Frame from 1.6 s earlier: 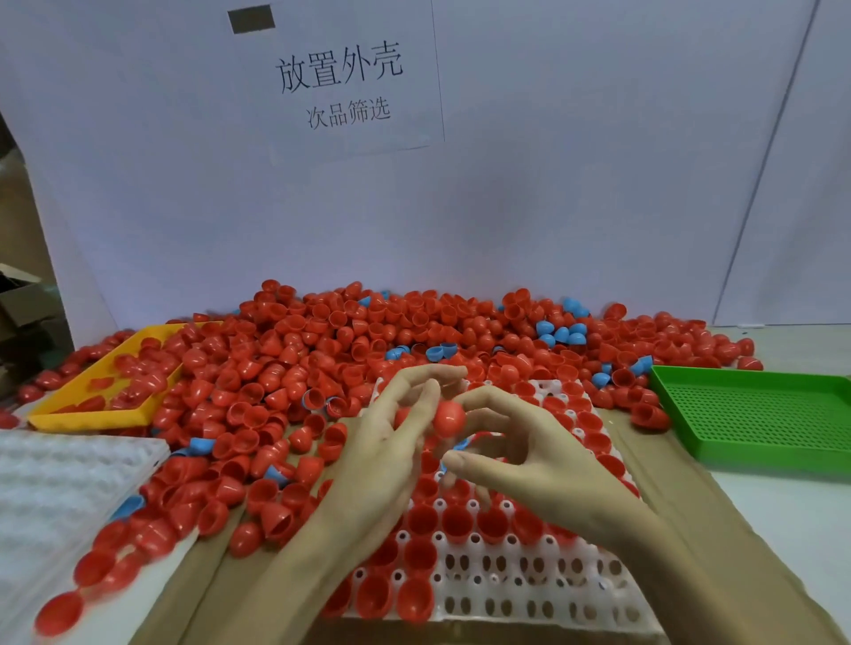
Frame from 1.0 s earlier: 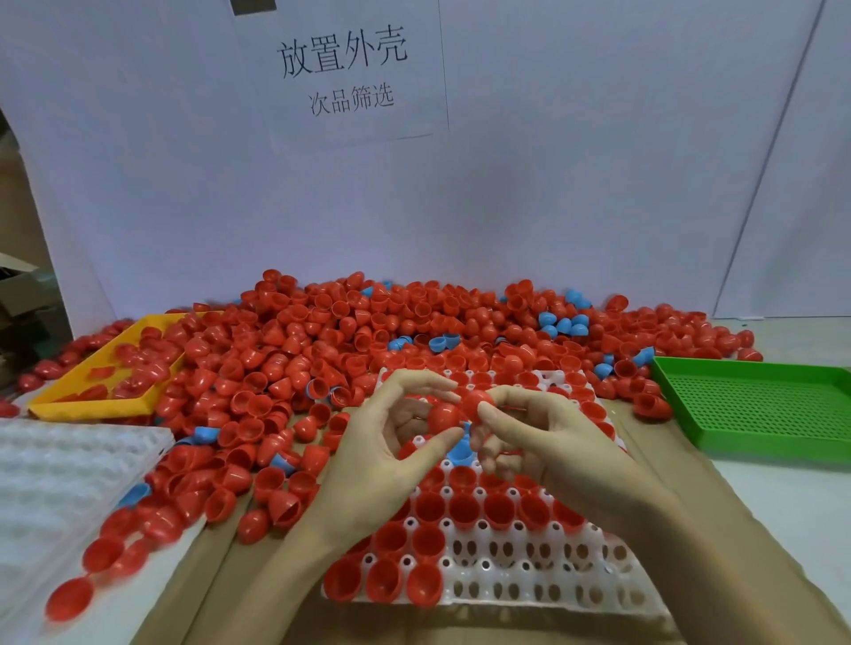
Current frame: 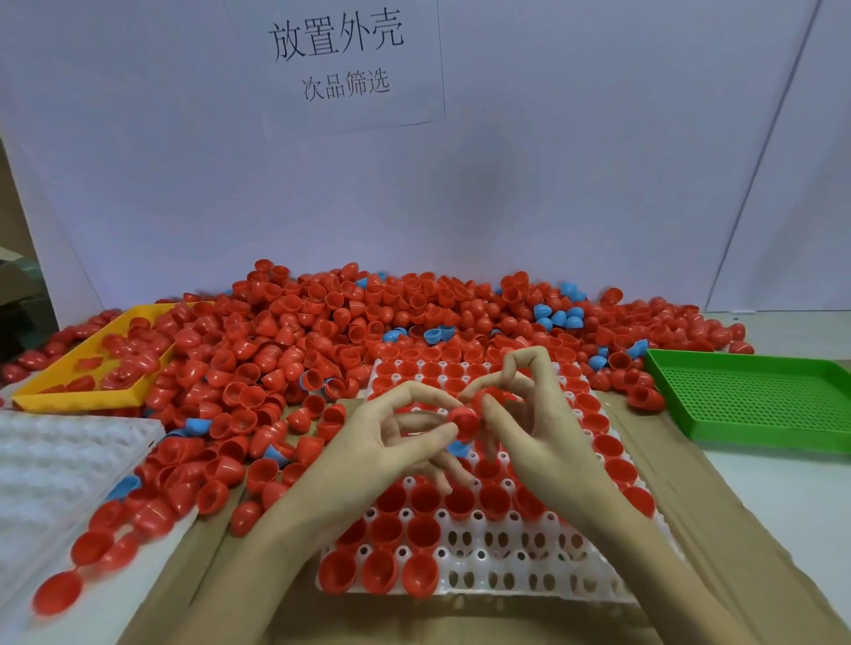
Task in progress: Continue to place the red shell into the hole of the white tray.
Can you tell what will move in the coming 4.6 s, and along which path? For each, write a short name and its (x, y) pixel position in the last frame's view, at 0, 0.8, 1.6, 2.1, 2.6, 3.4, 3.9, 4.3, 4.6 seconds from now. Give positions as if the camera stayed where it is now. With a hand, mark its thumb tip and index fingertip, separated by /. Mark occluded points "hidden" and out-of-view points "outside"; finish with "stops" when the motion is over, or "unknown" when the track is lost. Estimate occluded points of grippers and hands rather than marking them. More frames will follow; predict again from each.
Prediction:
red hinged plastic shell: (476, 412) (453, 405) (464, 554) stops
red hinged plastic shell: hidden hidden hidden hidden hidden hidden (425, 347) (467, 397) (469, 399)
left hand: (458, 427)/(461, 409) (458, 422)/(448, 413) (353, 358)/(380, 392) (309, 346)/(342, 375) (298, 378)/(301, 375) (345, 333)/(356, 322) (408, 348)/(423, 336) (451, 397)/(463, 388) (454, 395)/(451, 395)
right hand: (482, 397)/(501, 387) (464, 418)/(448, 397) (469, 537)/(452, 527) (451, 514)/(453, 517) (520, 372)/(510, 390) (548, 359)/(534, 375) (526, 367)/(512, 365) (483, 411)/(474, 373) (491, 403)/(476, 385)

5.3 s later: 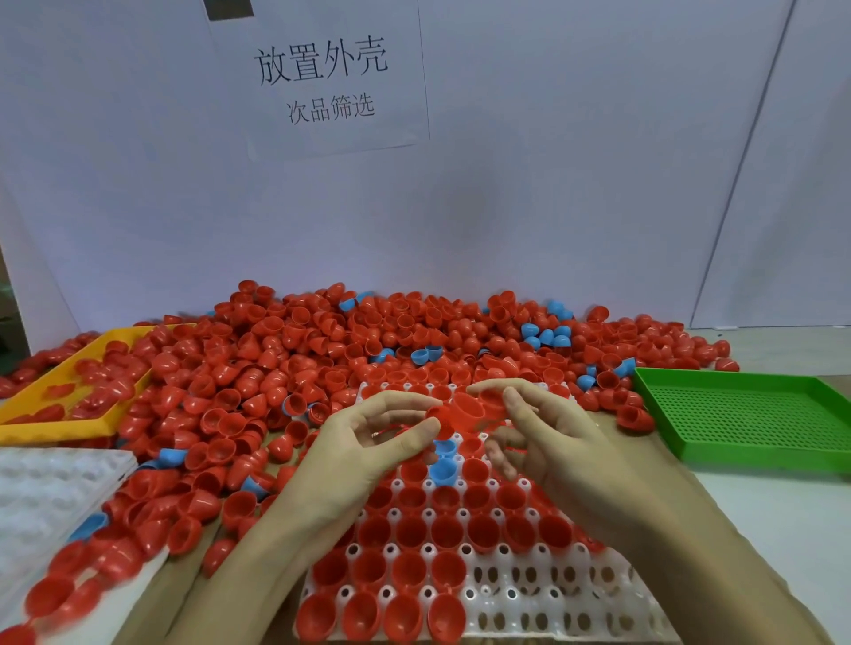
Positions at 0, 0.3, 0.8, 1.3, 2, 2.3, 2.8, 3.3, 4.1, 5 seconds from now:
red hinged plastic shell: (455, 415) (403, 408) (439, 423) (454, 423) (427, 429) (417, 423) (459, 428) (488, 564) (488, 596) (488, 596)
left hand: (440, 419)/(436, 400) (407, 402)/(407, 390) (426, 410)/(429, 424) (444, 439)/(450, 400) (426, 419)/(449, 445) (423, 429)/(446, 465) (414, 405)/(445, 462) (371, 385)/(398, 428) (348, 373)/(380, 416) (457, 460)/(444, 408)
right hand: (500, 395)/(466, 396) (493, 431)/(472, 453) (479, 429)/(468, 385) (465, 444)/(460, 408) (471, 427)/(450, 403) (457, 440)/(444, 415) (477, 437)/(468, 422) (500, 566)/(480, 558) (492, 371)/(482, 338) (474, 441)/(446, 422)

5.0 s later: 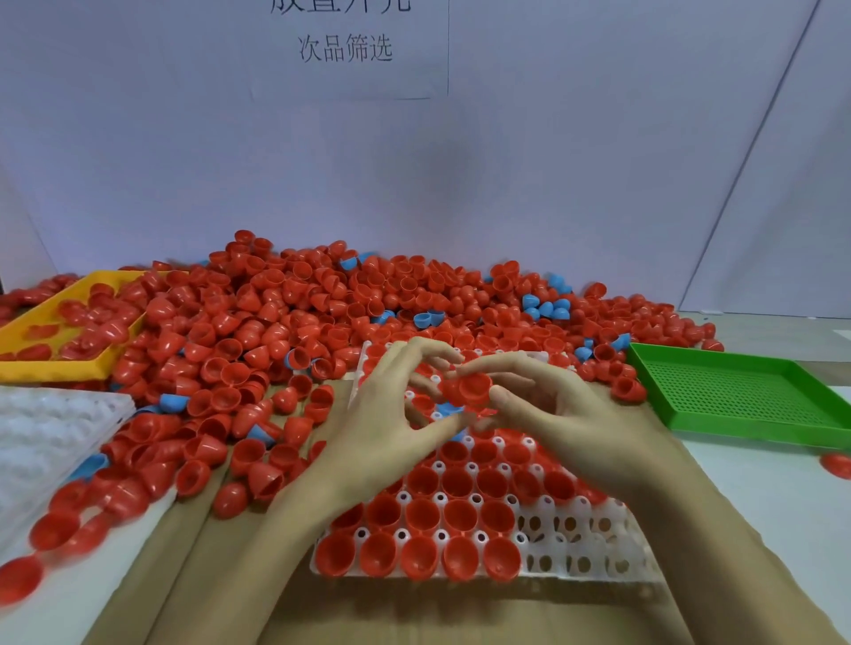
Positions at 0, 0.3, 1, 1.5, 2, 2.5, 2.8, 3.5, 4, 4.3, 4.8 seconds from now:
red hinged plastic shell: (465, 390) (465, 387) (463, 380) (466, 401) (518, 395) (546, 542) (543, 543) stops
left hand: (475, 414)/(464, 364) (466, 397)/(456, 380) (461, 392)/(445, 359) (456, 405)/(465, 360) (392, 370)/(400, 366) (437, 416)/(447, 395) stops
right hand: (493, 397)/(465, 377) (492, 391)/(466, 370) (500, 389)/(474, 378) (483, 405)/(466, 388) (522, 394)/(510, 391) (549, 527)/(543, 528) (537, 539)/(533, 529) (544, 487)/(543, 485) (502, 315)/(496, 310) (511, 319)/(513, 321) (519, 333)/(520, 328)

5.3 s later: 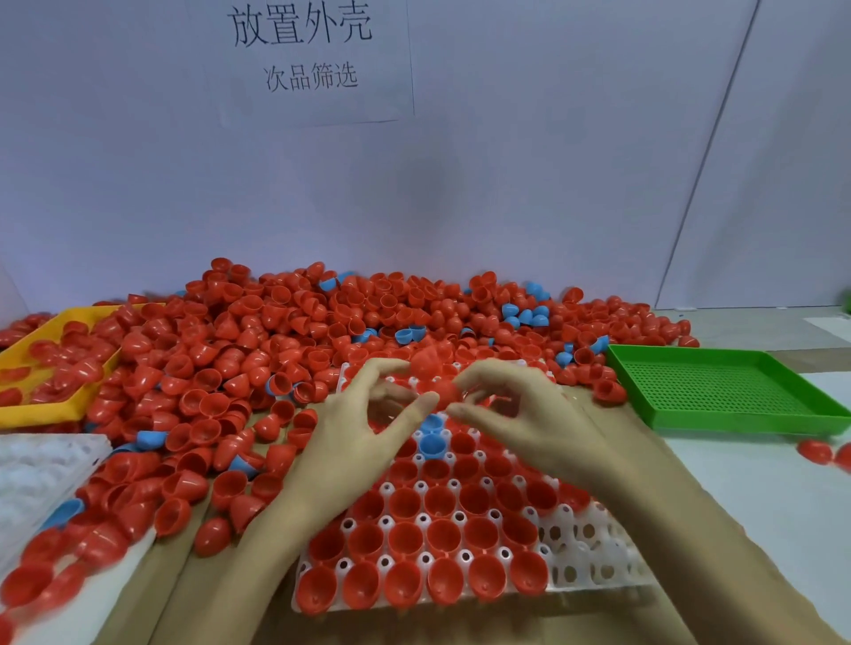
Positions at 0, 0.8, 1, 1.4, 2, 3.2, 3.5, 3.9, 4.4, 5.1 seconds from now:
red hinged plastic shell: (436, 382) (385, 385) (396, 395) (438, 402) (446, 408) (562, 549) stops
left hand: (432, 398)/(419, 368) (385, 389)/(397, 367) (391, 384)/(420, 370) (435, 404)/(441, 374) (425, 399)/(444, 392) (372, 364)/(404, 392) (371, 361)/(404, 391) (365, 356)/(398, 388) (355, 352)/(391, 386) (440, 416)/(433, 359)
right hand: (449, 409)/(447, 400) (476, 320)/(469, 291) (452, 379)/(431, 359) (444, 419)/(435, 391) (467, 400)/(448, 381) (575, 555)/(562, 540) (558, 559)/(551, 548) (515, 347)/(511, 346) (507, 337)/(492, 320) (474, 381)/(449, 381)

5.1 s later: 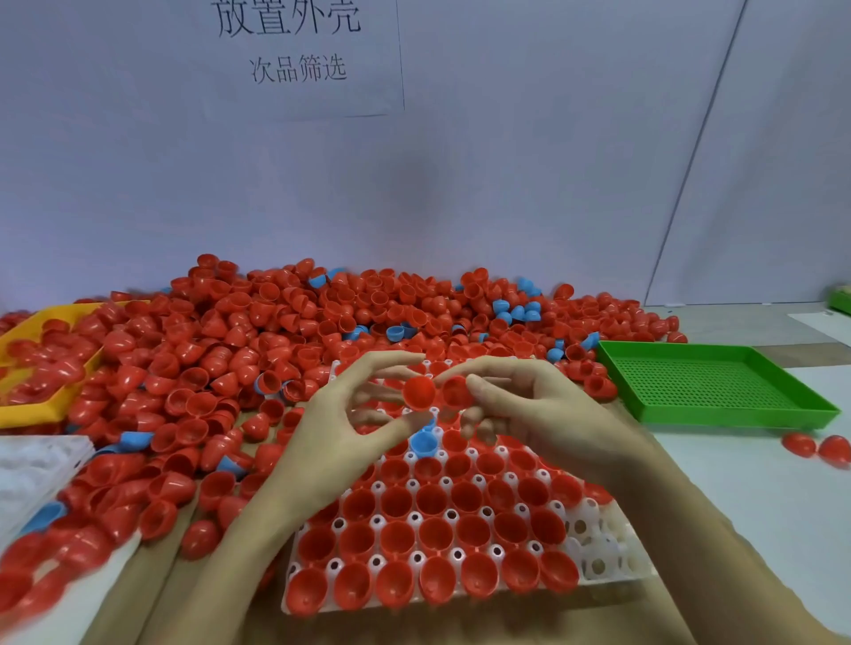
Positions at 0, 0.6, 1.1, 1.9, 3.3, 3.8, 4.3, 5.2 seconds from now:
red hinged plastic shell: (437, 392) (450, 403) (453, 416) (489, 453) (591, 542) stops
red hinged plastic shell: hidden hidden hidden hidden hidden hidden (540, 317) (454, 405)
left hand: (431, 415)/(423, 357) (445, 431)/(434, 387) (424, 408)/(429, 367) (460, 440)/(464, 426) (336, 351)/(361, 365) (336, 347)/(363, 364) (341, 351)/(364, 371) (443, 395)/(440, 416)
right hand: (465, 379)/(439, 379) (473, 384)/(449, 378) (457, 421)/(443, 385) (498, 460)/(495, 447) (548, 345)/(538, 332) (541, 345)/(524, 320) (536, 330)/(537, 307) (494, 400)/(489, 433)

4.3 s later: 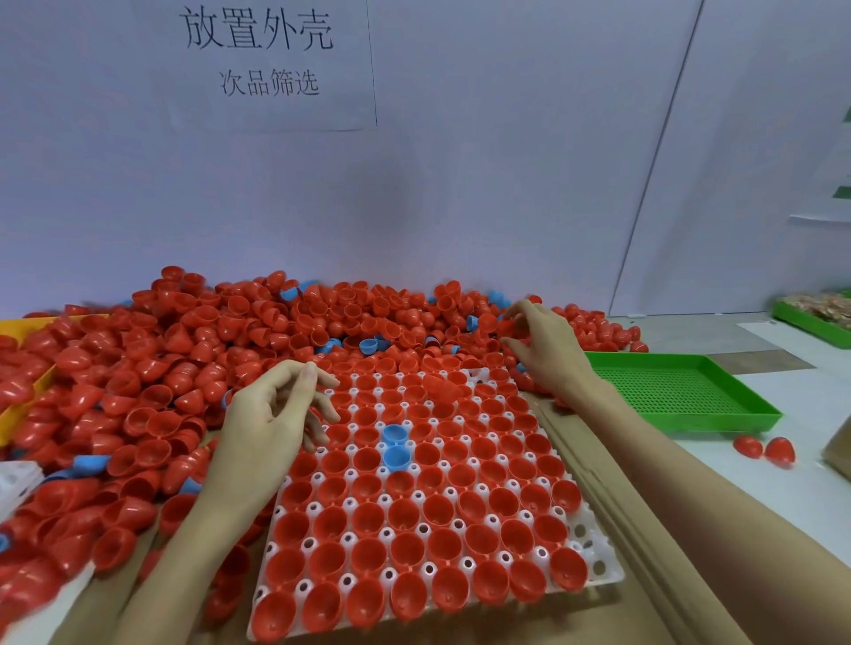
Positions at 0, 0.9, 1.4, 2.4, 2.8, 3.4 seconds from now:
red hinged plastic shell: (511, 328) (423, 419) (436, 424) (508, 391) (583, 511) (584, 540)
left hand: (312, 366)/(336, 386) (415, 409)/(412, 429) (435, 437)/(431, 424) (315, 362)/(357, 404) (303, 365)/(343, 406) (304, 365)/(341, 406)
right hand: (507, 341)/(507, 319) (464, 413)/(459, 446) (478, 391)/(463, 461) (518, 409)/(504, 396) (608, 515)/(586, 521) (595, 546)/(586, 547)

